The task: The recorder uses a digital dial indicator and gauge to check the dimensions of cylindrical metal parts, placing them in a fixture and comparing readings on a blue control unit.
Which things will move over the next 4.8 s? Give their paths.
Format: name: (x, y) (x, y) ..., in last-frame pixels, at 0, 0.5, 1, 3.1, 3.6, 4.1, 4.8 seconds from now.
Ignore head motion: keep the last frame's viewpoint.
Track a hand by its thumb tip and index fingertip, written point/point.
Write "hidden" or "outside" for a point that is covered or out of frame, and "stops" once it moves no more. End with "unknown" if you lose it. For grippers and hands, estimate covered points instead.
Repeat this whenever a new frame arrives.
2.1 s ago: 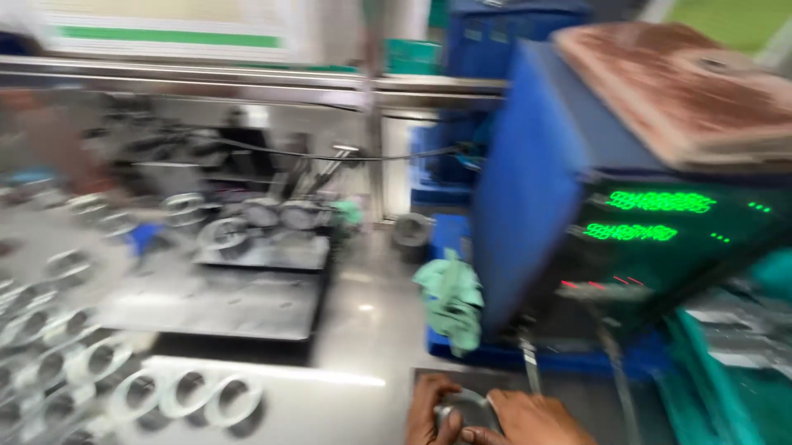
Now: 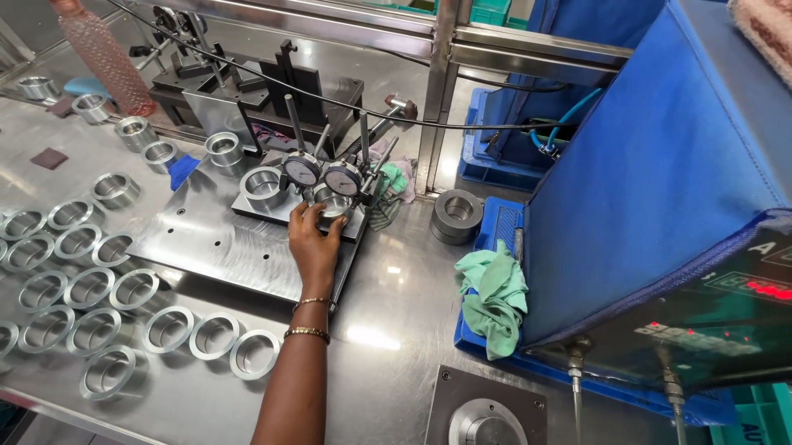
machined steel ring: (332, 201) (342, 246) (269, 426) (200, 377) stops
left hand: (344, 219)/(324, 208) (371, 256)/(341, 254) (311, 424)/(280, 404) unknown

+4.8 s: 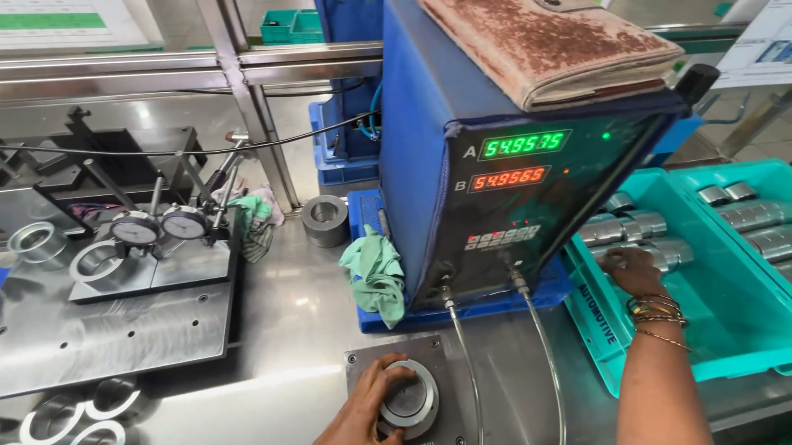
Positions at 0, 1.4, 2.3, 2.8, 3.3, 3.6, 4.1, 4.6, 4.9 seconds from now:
machined steel ring: (406, 396) (396, 397) (400, 399) (399, 400) (399, 398) (397, 397) (349, 344) (323, 285) (326, 277)
left hand: (407, 437)/(409, 372) (412, 428)/(400, 366) (429, 433)/(401, 359) (420, 432)/(403, 361) (419, 436)/(404, 361) (415, 431)/(403, 368) (374, 359)/(341, 320) (328, 304)/(306, 291) (336, 345)/(321, 330)
right hand: (597, 264)/(607, 255) (599, 261)/(606, 254) (602, 261)/(608, 256) (603, 262)/(608, 256) (613, 252)/(633, 245) (622, 254)/(652, 248) (637, 276)/(657, 278) unknown

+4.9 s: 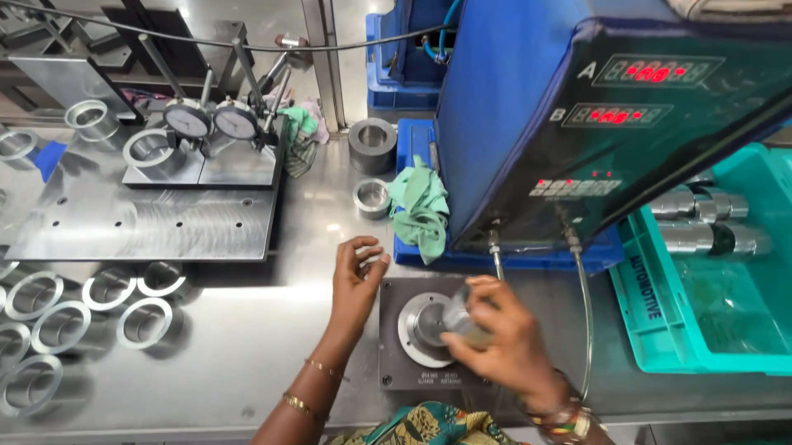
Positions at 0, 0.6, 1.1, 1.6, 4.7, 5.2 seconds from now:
machined steel ring: (469, 315) (439, 334) (433, 326) (434, 322) (251, 309) (193, 333)
machined steel ring: hidden hidden (708, 245) (709, 253) (433, 323) (433, 323)
left hand: (385, 258)/(372, 242) (412, 301)/(414, 295) (449, 351)/(434, 298) (446, 353)/(440, 296) (281, 314)/(249, 331) (386, 308)/(352, 282)
right hand: (449, 338)/(472, 320) (463, 322)/(483, 304) (689, 232)/(697, 250) (711, 229)/(715, 248) unknown

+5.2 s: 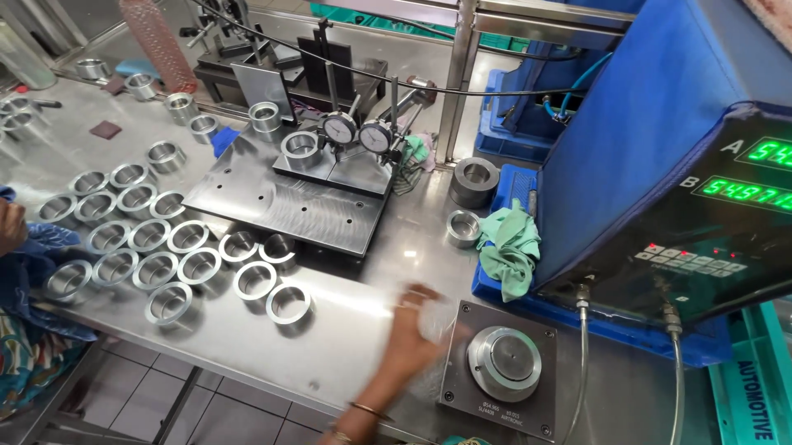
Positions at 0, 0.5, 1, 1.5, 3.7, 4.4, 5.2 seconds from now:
machined steel ring: (506, 362) (522, 364) (524, 369) (451, 258) (343, 323) stops
machined steel ring: hidden outside outside (524, 367) (508, 366) (511, 364) (482, 290)
machined steel ring: hidden hidden hidden hidden hidden outside (524, 358)
left hand: (468, 334)/(441, 300) (517, 404)/(536, 348) (527, 409)/(536, 344) (476, 282)/(453, 237) (368, 340)/(361, 320) (524, 408)/(534, 337) (479, 295)/(500, 252)

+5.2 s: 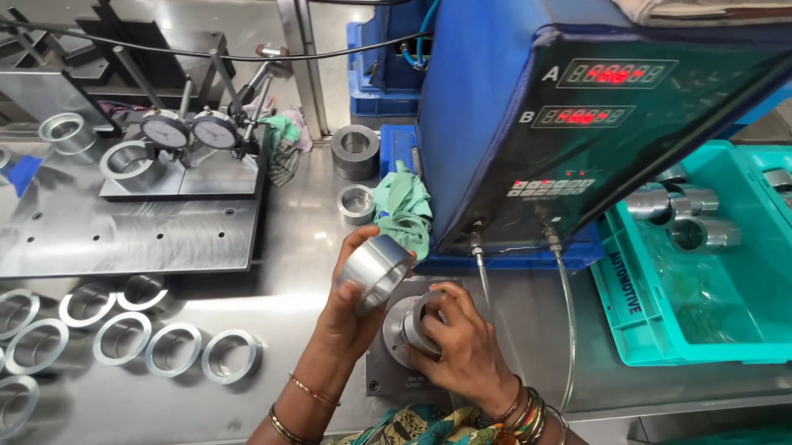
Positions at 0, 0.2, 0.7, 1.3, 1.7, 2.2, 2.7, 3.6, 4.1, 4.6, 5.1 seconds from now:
machined steel ring: (374, 271) (368, 272) (397, 304) (477, 315) (520, 300) (516, 307) (515, 307) (509, 308) (504, 309) (509, 310) (502, 311)
left hand: (356, 287)/(376, 230) (332, 286)/(373, 227) (389, 314)/(399, 254) (469, 355)/(441, 280) (426, 372)/(450, 327) (445, 377)/(439, 299) (425, 369)/(440, 311) (420, 370)/(439, 309) (445, 370)/(432, 300) (440, 371)/(434, 299) (437, 349)/(420, 310)
right hand: (406, 354)/(425, 333) (398, 358)/(410, 336) (459, 312)/(473, 278) (475, 344)/(478, 315) (553, 290)/(521, 271) (541, 298)/(520, 273) (535, 301)/(521, 274) (530, 301)/(516, 275) (523, 302)/(513, 276) (527, 305)/(515, 277) (514, 310)/(505, 284)

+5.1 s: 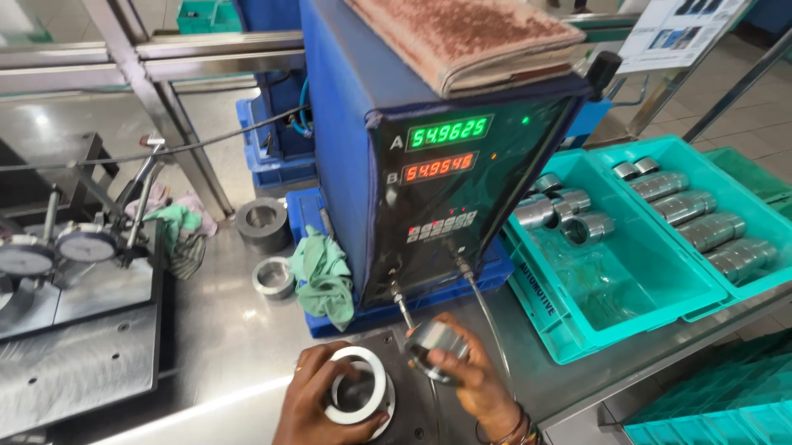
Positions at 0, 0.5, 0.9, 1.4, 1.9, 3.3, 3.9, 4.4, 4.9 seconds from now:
machined steel ring: (437, 351) (360, 383) (355, 395) (372, 395) (372, 386) (379, 388) stops
machined steel ring: (355, 386) (260, 364) (274, 348) (269, 317) stops
left hand: (378, 415)/(351, 379) (290, 372)/(268, 370) (301, 358)/(274, 344) (403, 409)/(367, 363) (392, 412)/(367, 358) (393, 414)/(371, 357) (402, 410)/(366, 356) (391, 425)/(377, 364) (406, 415)/(370, 361)
right hand: (439, 352)/(430, 327) (350, 412)/(366, 391) (338, 423)/(347, 398) (547, 242)/(558, 252) (524, 232)/(527, 241) stops

